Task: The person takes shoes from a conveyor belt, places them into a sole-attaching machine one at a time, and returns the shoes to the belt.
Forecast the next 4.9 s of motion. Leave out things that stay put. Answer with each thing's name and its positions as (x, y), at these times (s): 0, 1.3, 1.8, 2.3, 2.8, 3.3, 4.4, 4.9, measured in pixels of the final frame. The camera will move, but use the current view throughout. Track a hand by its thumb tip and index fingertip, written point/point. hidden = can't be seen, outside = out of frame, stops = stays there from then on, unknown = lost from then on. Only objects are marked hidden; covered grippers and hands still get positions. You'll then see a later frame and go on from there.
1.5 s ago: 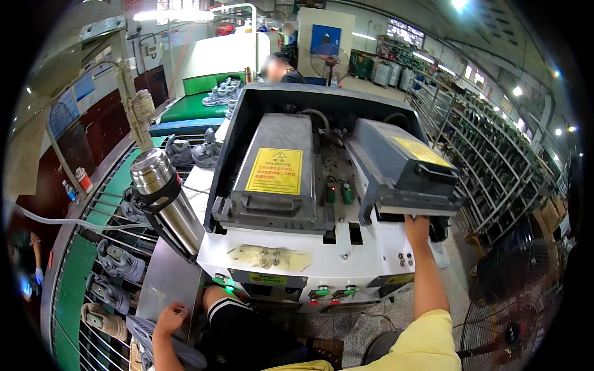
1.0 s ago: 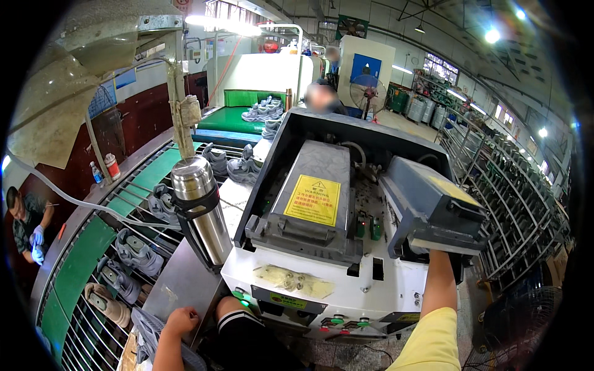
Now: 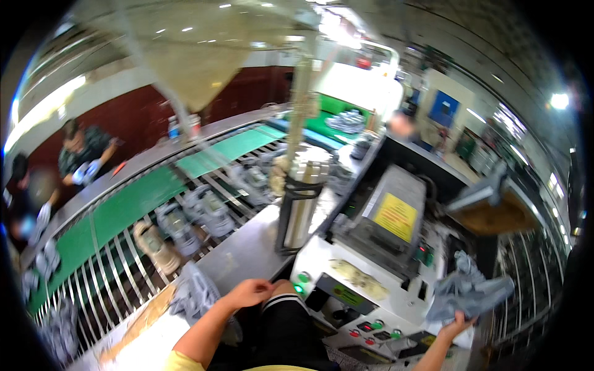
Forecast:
gray sneaker: (469, 295) (139, 260) (147, 255) stops
gray sneaker: (200, 299) (208, 306) (390, 325) (474, 264) (459, 261) (460, 260) hidden hidden
left hand: (268, 294)/(271, 292) (138, 257)/(126, 251) (226, 292)/(227, 292) (250, 286)/(250, 288) (298, 312)/(299, 313) (393, 342)/(395, 340) (215, 323)/(219, 323) (185, 326)/(189, 326)
right hand: (459, 311)/(472, 304) (219, 301)/(221, 288) (411, 346)/(413, 323) (479, 255)/(488, 247) (461, 262)/(469, 259) (448, 359)/(443, 356) (379, 216)/(405, 207) (392, 220)/(418, 222)

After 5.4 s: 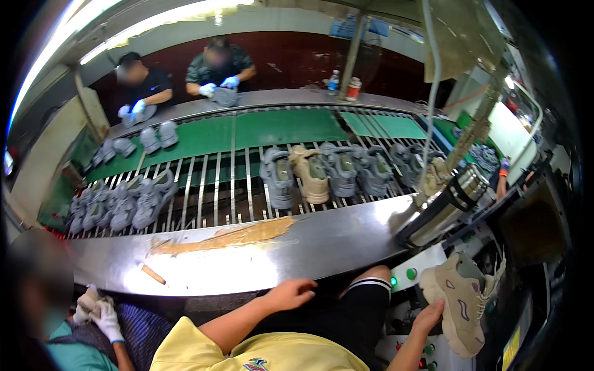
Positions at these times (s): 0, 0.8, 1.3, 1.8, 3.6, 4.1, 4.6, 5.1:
gray sneaker: (517, 341) (517, 341) (517, 341) (517, 341) (517, 341) (517, 341) (517, 341) (502, 349)
beige sneaker: (459, 301) (219, 250) (246, 195) (248, 175) (262, 184) stops
left hand: (310, 293)/(312, 285) (225, 278)/(203, 259) (252, 208)/(231, 196) (251, 196)/(230, 188) (268, 240)/(261, 229) (267, 239)/(261, 228) (250, 235)/(246, 225) (257, 234)/(254, 224)
right hand: (439, 300)/(443, 291) (338, 270)/(338, 266) (409, 256)/(411, 250) (411, 251)/(412, 247) (415, 244)/(416, 242) (414, 249)/(415, 246) (462, 361)/(472, 358) (504, 336)/(516, 335)

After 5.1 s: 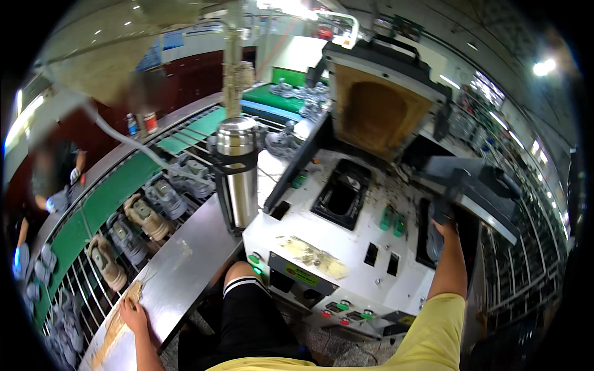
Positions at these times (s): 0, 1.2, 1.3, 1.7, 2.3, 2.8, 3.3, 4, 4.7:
gray sneaker: (436, 234) (155, 299) (121, 333) (104, 333) (96, 280) (96, 269) (99, 282) (103, 273) (103, 273)
beige sneaker: hidden hidden hidden hidden hidden hidden hidden (103, 322) (106, 343)
left hand: (134, 305)/(127, 299) (159, 348)/(145, 332) (130, 362)/(117, 349) (116, 341)/(99, 343) (104, 295)/(91, 294) (103, 281)/(87, 272) (101, 291)/(88, 292) (96, 300)/(93, 302) (84, 336)/(71, 328)
right hand: (430, 221)/(445, 208) (178, 312)/(169, 305) (156, 343)/(146, 328) (222, 290)/(217, 280) (303, 250)/(301, 247) (296, 255)/(295, 252) (292, 256)/(291, 254) (295, 257)/(294, 256) (134, 369)/(125, 324)

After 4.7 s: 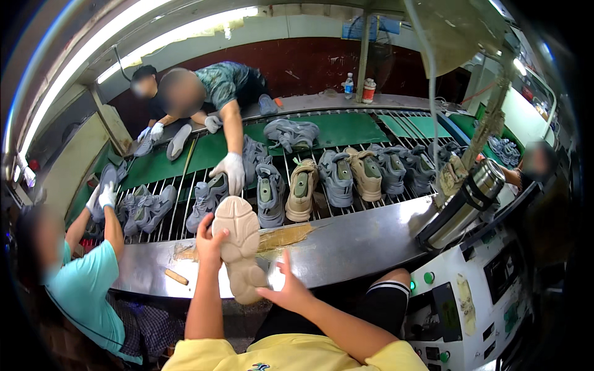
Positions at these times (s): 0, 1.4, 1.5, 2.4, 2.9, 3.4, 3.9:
beige sneaker: (239, 249) (523, 343) (525, 337) hidden hidden hidden hidden
gray sneaker: (291, 134) (291, 134) (291, 134) (291, 134) (291, 134) (305, 137) (330, 125)
left hand: (227, 232)/(212, 215) (344, 260)/(345, 262) (342, 260)/(343, 262) (420, 342)/(418, 344) (313, 150)/(313, 154) (303, 147)/(297, 152) (316, 115)/(316, 127)

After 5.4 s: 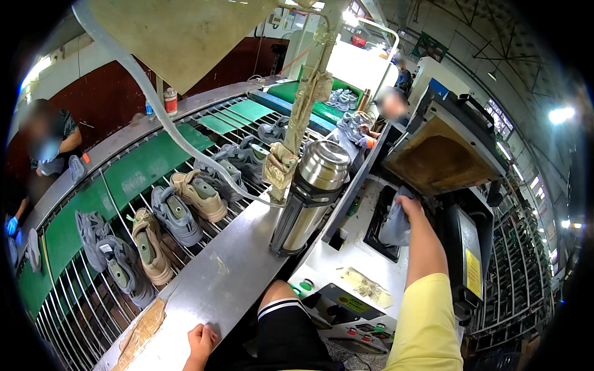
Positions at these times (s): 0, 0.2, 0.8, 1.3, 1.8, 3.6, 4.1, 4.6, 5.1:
gray sneaker: (93, 237) (93, 237) (93, 237) (93, 237) (94, 238) (172, 357) (181, 342) (193, 327) (197, 307)
left hand: (207, 325)/(210, 337) (205, 325)/(209, 337) (294, 299)/(296, 291) (109, 276)/(107, 272) (88, 241)/(87, 243) (197, 346)/(194, 340) (163, 327)/(134, 324) (188, 315)/(182, 309) (192, 296)/(185, 280)
right hand: (399, 202)/(412, 198) (388, 201)/(407, 201) (334, 352)/(333, 352) (288, 329)/(291, 330) (286, 329)/(290, 331) outside/(460, 368) (479, 356)/(475, 333) (423, 319)/(423, 309) (448, 264)/(464, 257)

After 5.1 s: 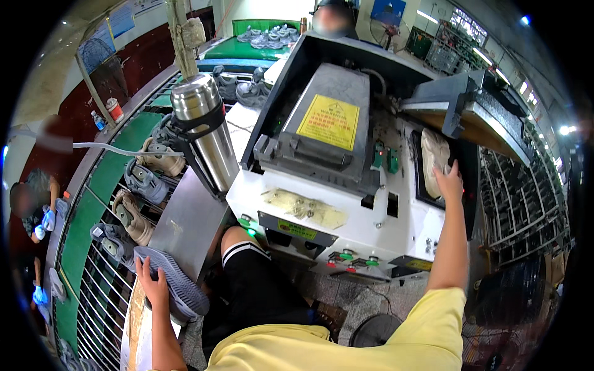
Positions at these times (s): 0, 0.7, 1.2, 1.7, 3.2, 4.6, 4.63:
beige sneaker: (434, 162) (474, 201) (260, 253) (96, 286) (107, 269) stops
gray sneaker: (174, 283) (173, 280) (135, 306) (169, 285) (458, 168) (445, 172) (445, 172)
left hand: (159, 272)/(148, 259) (171, 279)/(157, 270) (181, 318)/(194, 266) (98, 290)/(99, 287) (182, 261)/(181, 260) (314, 273)/(316, 274) (295, 270)/(298, 272)
right hand: (433, 172)/(454, 161) (454, 205)/(471, 206) (331, 279)/(305, 238) (186, 298)/(185, 264) (470, 181)/(480, 162) (399, 284)/(399, 285) (377, 281)/(380, 281)

